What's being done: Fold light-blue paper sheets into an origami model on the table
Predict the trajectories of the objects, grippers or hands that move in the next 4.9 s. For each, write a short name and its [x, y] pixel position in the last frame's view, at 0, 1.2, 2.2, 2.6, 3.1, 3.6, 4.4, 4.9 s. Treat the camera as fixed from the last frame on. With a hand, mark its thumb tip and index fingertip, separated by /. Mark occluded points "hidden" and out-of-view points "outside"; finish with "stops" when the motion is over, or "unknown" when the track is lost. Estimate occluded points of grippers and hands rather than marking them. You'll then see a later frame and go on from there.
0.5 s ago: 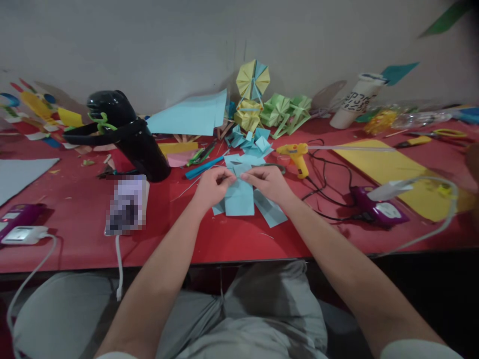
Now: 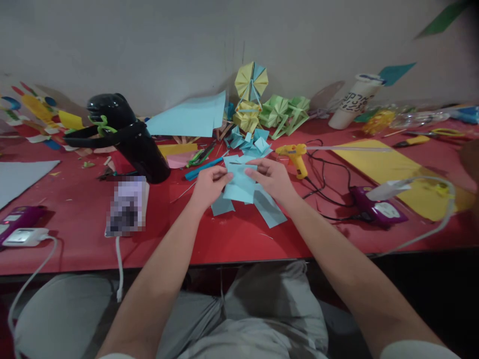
left hand: [235, 175]/[230, 178] [235, 177]/[236, 183] [230, 172]/[231, 176] [240, 177]/[236, 181] [235, 175]/[236, 170] stops
right hand: [245, 173]/[246, 168] [243, 179]/[239, 176] [242, 187]/[233, 180] [238, 180]/[241, 178] [241, 173]/[255, 182] stops

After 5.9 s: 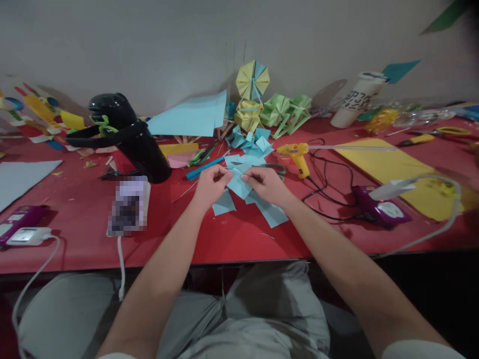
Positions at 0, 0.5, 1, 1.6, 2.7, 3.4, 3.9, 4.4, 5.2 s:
left hand: [237, 174]/[230, 179] [236, 177]/[231, 184] [235, 172]/[232, 178] [233, 172]/[225, 182] [237, 176]/[230, 183] [229, 170]/[222, 181] [229, 162]/[231, 172] [227, 159]/[235, 166] [236, 178]/[238, 173]
right hand: [242, 177]/[248, 185] [237, 181]/[251, 190] [241, 178]/[256, 188] [239, 179]/[256, 188] [241, 179]/[251, 187] [236, 192]/[232, 171] [237, 188]/[233, 170] [238, 181]/[233, 169] [247, 168]/[253, 180]

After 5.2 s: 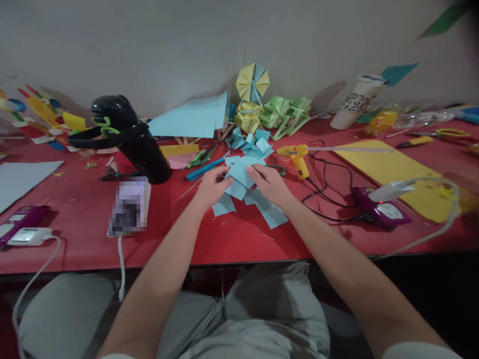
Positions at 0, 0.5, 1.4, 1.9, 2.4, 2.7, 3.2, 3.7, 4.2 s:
right hand: [247, 169]/[253, 181] [239, 182]/[237, 162] [248, 170]/[250, 164] [249, 170]/[251, 164] [249, 171]/[251, 164] [249, 171]/[250, 165] [249, 172]/[250, 165] [249, 171]/[248, 163] [248, 172]/[245, 164]

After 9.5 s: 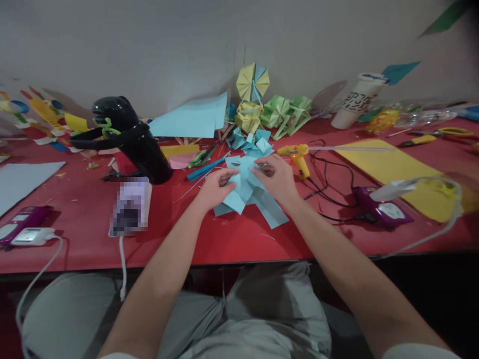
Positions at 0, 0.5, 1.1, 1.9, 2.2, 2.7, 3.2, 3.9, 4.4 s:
left hand: [236, 184]/[240, 174] [237, 184]/[240, 173] [237, 186]/[241, 175] [236, 174]/[237, 182] [237, 176]/[241, 179] [237, 171]/[238, 180] stops
right hand: [251, 169]/[253, 166] [252, 171]/[254, 170] [251, 170]/[254, 167] [245, 177]/[246, 176] [242, 181]/[241, 176] [244, 180]/[244, 180] stops

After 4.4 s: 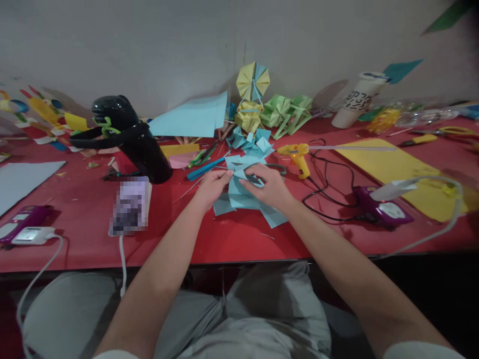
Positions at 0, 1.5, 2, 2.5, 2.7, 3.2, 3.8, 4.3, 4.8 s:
light-blue folded origami paper: [240, 187] [245, 167] [241, 171] [241, 175] [241, 177] [240, 178] [237, 178] [237, 166] [238, 168]
left hand: [238, 170]/[237, 180] [237, 173]/[238, 167] [238, 171]/[237, 175] [240, 184]/[239, 177] [240, 181]/[239, 178] [241, 180]/[236, 181] [230, 167]/[227, 169] stops
right hand: [241, 181]/[245, 181] [253, 163]/[250, 177] [248, 177]/[237, 173] [244, 176]/[242, 176] [243, 177]/[242, 179] [242, 178]/[240, 181] [235, 185]/[228, 177] [245, 168]/[247, 161] [242, 172]/[253, 179]

